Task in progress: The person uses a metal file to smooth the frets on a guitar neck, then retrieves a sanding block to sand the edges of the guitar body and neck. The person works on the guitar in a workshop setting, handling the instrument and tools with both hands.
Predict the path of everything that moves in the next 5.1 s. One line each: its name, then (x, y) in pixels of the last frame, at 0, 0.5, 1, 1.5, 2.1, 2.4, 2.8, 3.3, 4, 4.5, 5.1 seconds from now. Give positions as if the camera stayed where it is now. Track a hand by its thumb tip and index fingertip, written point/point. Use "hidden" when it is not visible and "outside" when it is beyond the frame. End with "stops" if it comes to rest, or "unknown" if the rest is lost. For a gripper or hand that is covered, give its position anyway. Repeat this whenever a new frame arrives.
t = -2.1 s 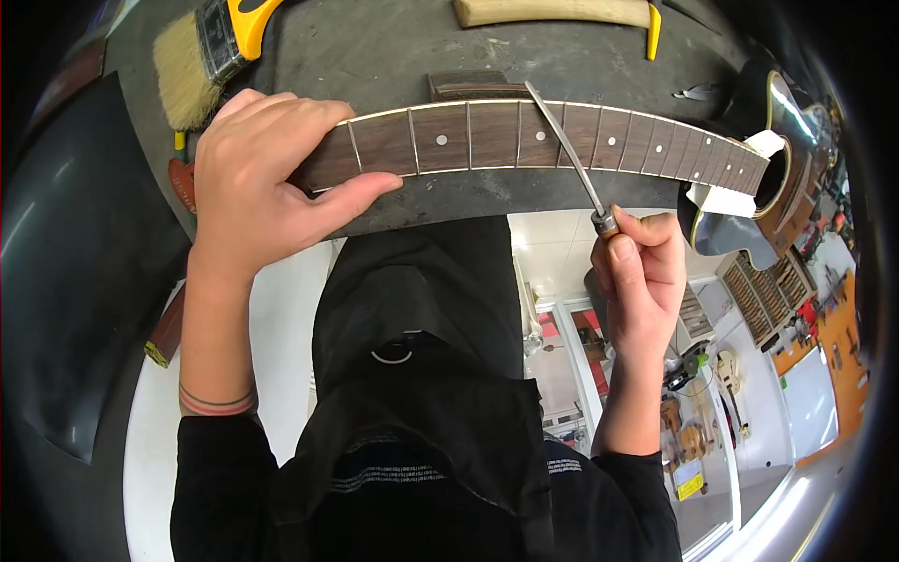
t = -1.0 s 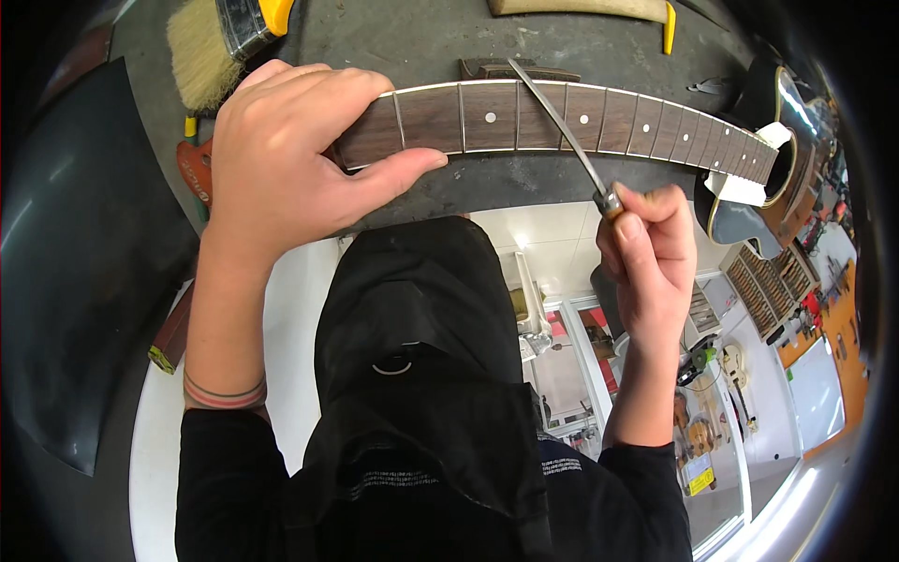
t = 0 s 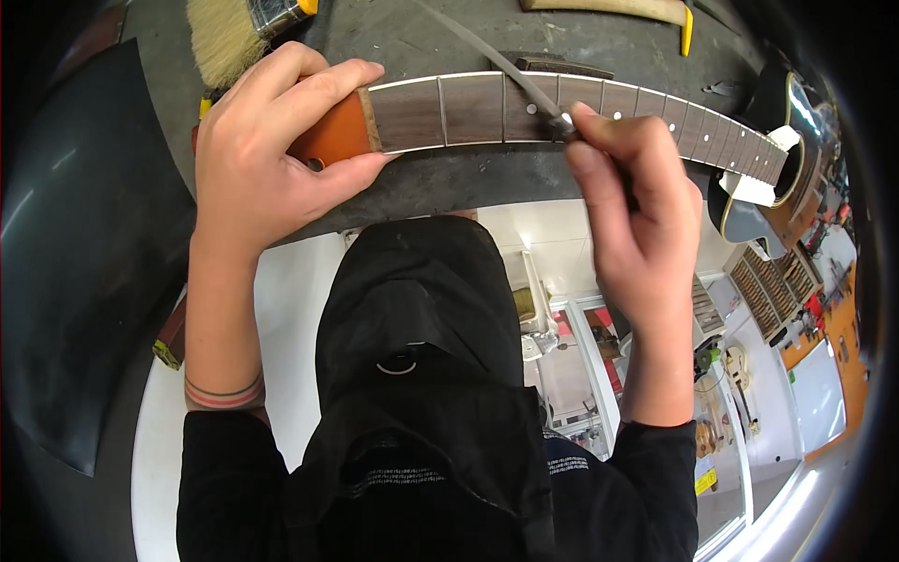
metal file with wooden handle: (508, 70) (492, 87) (503, 106) (544, 145) (555, 79) (648, 180) (712, 179) (744, 157) (748, 161) (699, 134) outside
black acoustic guitar: (688, 131) (688, 131) (686, 134) (691, 138) (694, 135) (715, 125) (703, 110) (677, 75) (680, 72) (711, 89) (845, 243)
left hand: (366, 149)/(374, 76) (355, 139)/(377, 68) (370, 146)/(384, 70) (373, 144)/(384, 70) (398, 157)/(411, 62) (420, 140)/(421, 69) (463, 134)/(452, 57) (612, 127)/(625, 61) (546, 99)/(570, 45) (431, 109)/(436, 54) outside
right hand: (570, 149)/(578, 138) (543, 141)/(547, 120) (540, 179)/(542, 165) (584, 213)/(581, 199) (590, 175)/(601, 152) (669, 268)/(674, 249) (743, 254)/(740, 242) (775, 232)/(773, 224) (775, 243)/(771, 229) (727, 232)/(728, 191) (715, 7)/outside

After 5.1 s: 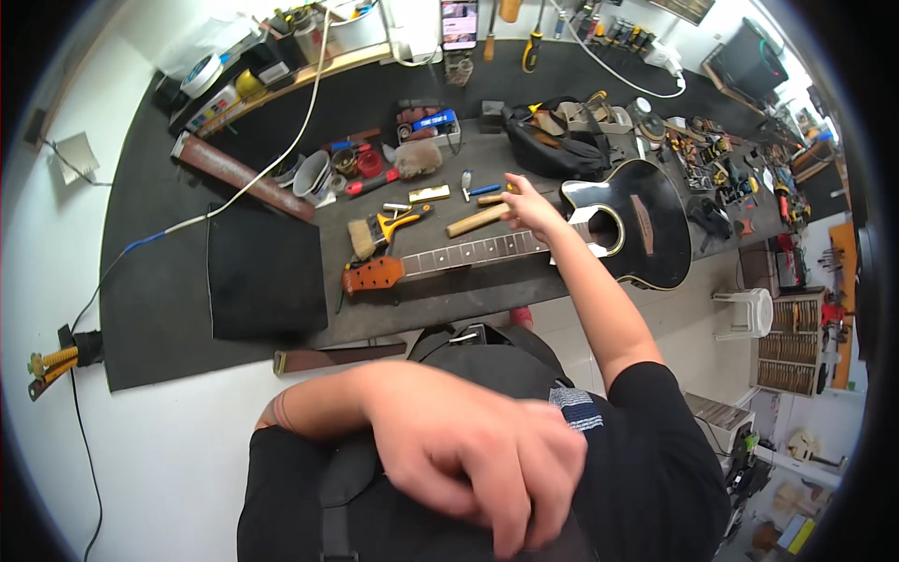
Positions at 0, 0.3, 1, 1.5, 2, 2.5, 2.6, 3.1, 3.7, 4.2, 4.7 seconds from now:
left hand: (494, 524)/(492, 543) (642, 537)/(648, 529) (799, 428)/(789, 433) (812, 343)/(815, 340) (780, 297)/(781, 294) (784, 240)/(782, 235) (789, 233)/(786, 228) (784, 233)/(781, 229) (765, 290)/(761, 289) (718, 393)/(713, 396) (675, 475)/(668, 476)
right hand: (504, 196)/(508, 179) (509, 237)/(503, 216) (718, 337)/(712, 329) (762, 337)/(756, 337) (782, 332)/(779, 334) (807, 261)/(805, 266) (804, 247)/(803, 253) (781, 225)/(785, 224) (776, 262)/(774, 269) (736, 329)/(729, 329) (672, 441)/(663, 432)

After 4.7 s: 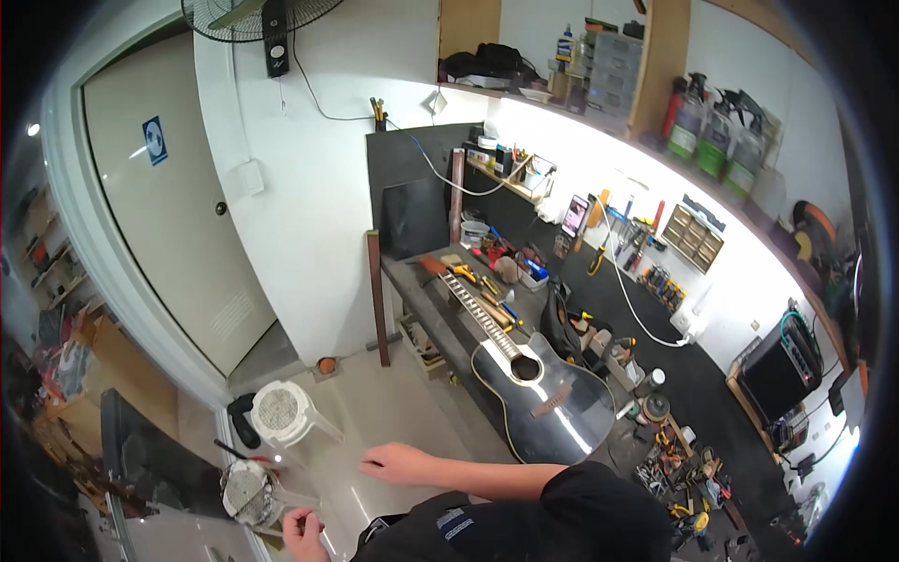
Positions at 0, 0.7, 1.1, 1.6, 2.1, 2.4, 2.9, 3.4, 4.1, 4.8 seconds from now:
large green-edged sanding pad: (600, 24) (600, 24) (600, 24) (600, 24) (601, 25) (597, 24) (585, 19) (589, 31) (480, 141) (399, 238)
small brown and green sanding pad: hidden hidden hidden hidden hidden hidden hidden (610, 19) (465, 171) (383, 294)
dark flat sanding block: hidden hidden hidden hidden hidden hidden hidden (635, 42) (545, 84) (533, 216)
left hand: (313, 517)/(312, 513) (339, 346)/(340, 345) (381, 283)/(382, 279) (412, 241)/(415, 238) (421, 243)/(423, 242) (428, 264)/(427, 274) (424, 256)/(428, 262) (425, 244)/(427, 243) (450, 164)/(473, 170) (388, 283)/(401, 289)
right hand: (361, 470)/(370, 470) (455, 299)/(458, 287) (534, 140)/(533, 130) (585, 41)/(583, 31) (614, 41)/(615, 31) (600, 41)/(601, 33) (594, 37)/(595, 24) (601, 16)/(623, 6) (453, 186)/(468, 167) (438, 265)/(439, 274)

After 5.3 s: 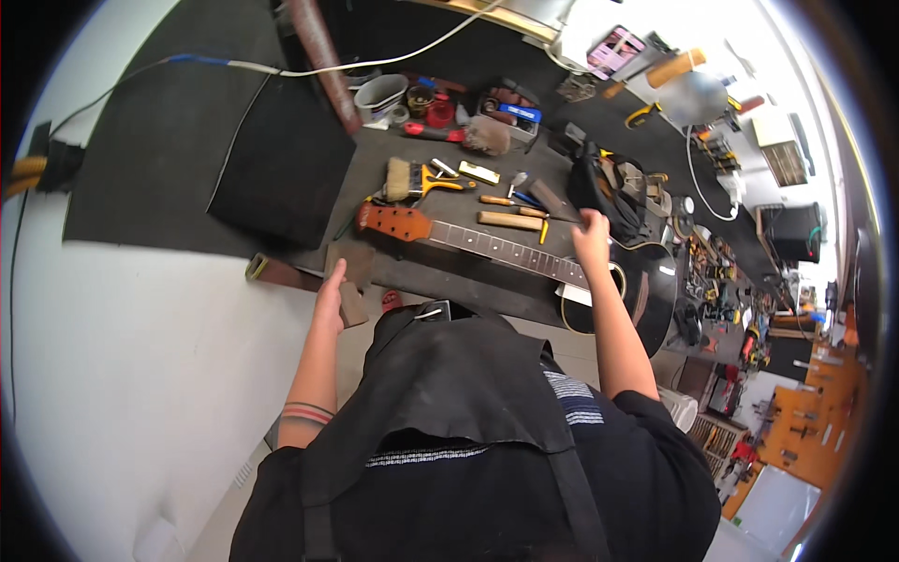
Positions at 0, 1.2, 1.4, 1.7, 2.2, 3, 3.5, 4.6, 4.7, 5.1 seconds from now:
large green-edged sanding pad: (351, 261) (351, 261) (351, 261) (351, 261) (351, 261) (351, 261) (351, 261) (443, 282) (493, 287) (632, 363)
small brown and green sanding pad: (353, 305) hidden hidden hidden hidden hidden hidden (441, 352) (466, 345) (590, 352)
left hand: (345, 266)/(350, 278) (336, 268)/(336, 265) (334, 272)/(334, 269) (333, 272)/(333, 269) (333, 275)/(334, 270) (336, 275)/(336, 270) (334, 270)/(331, 264) (442, 329)/(432, 310) (481, 334)/(474, 312) (608, 330)/(596, 315)

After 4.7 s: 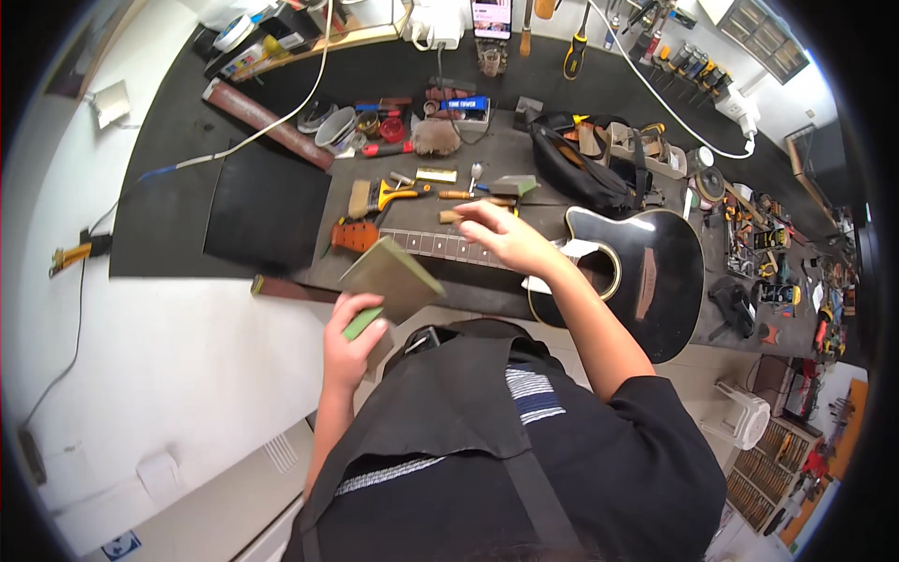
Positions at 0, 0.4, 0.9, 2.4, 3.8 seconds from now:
large green-edged sanding pad: (393, 280) (583, 361) (706, 455) (838, 318) hidden
small brown and green sanding pad: (369, 334) (497, 345) (697, 439) (835, 317) hidden
left hand: (384, 325)/(379, 304) (509, 318)/(500, 301) (716, 431)/(723, 413) (822, 343)/(820, 336) (737, 444)/(738, 440)
right hand: (468, 235)/(465, 214) (598, 347)/(599, 324) (711, 451)/(711, 433) (839, 321)/(835, 317) (784, 390)/(777, 389)

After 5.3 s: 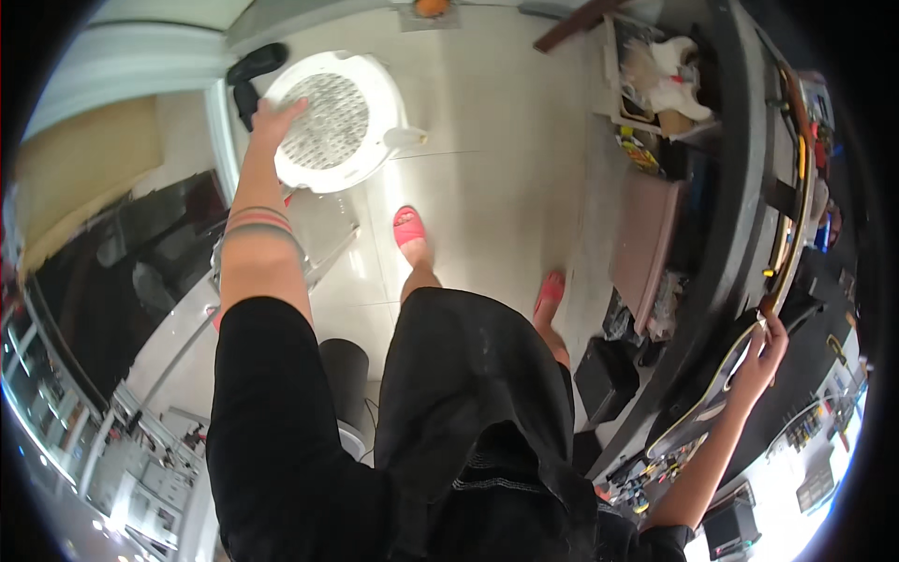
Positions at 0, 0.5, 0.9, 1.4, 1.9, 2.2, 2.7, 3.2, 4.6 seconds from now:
black acoustic guitar: (730, 358) (722, 333) (713, 343) (718, 370) (721, 364) (724, 386) (727, 370) (729, 356) (711, 372)
white plastic stool: (334, 122) (557, 182) hidden hidden hidden hidden hidden hidden hidden
dark wooden neck rest block: hidden (779, 195) (779, 195) (779, 195) (780, 192) (773, 197) (767, 196) (769, 192) (806, 249)
left hand: (304, 108)/(256, 104) (515, 172)/(510, 108) (538, 196)/(534, 181) (656, 165)/(647, 156) (770, 210)/(799, 161) (764, 210)/(793, 162) (752, 200)/(796, 178) (752, 196)/(795, 171) (810, 274)/(821, 275)
right hand: (758, 322)/(769, 311) (764, 290)/(749, 278) (762, 280)/(744, 287) (765, 296)/(760, 299) (762, 297)/(767, 301) (756, 301)/(762, 311) (774, 300)/(768, 312) (762, 311)/(772, 309) (759, 313)/(762, 323)

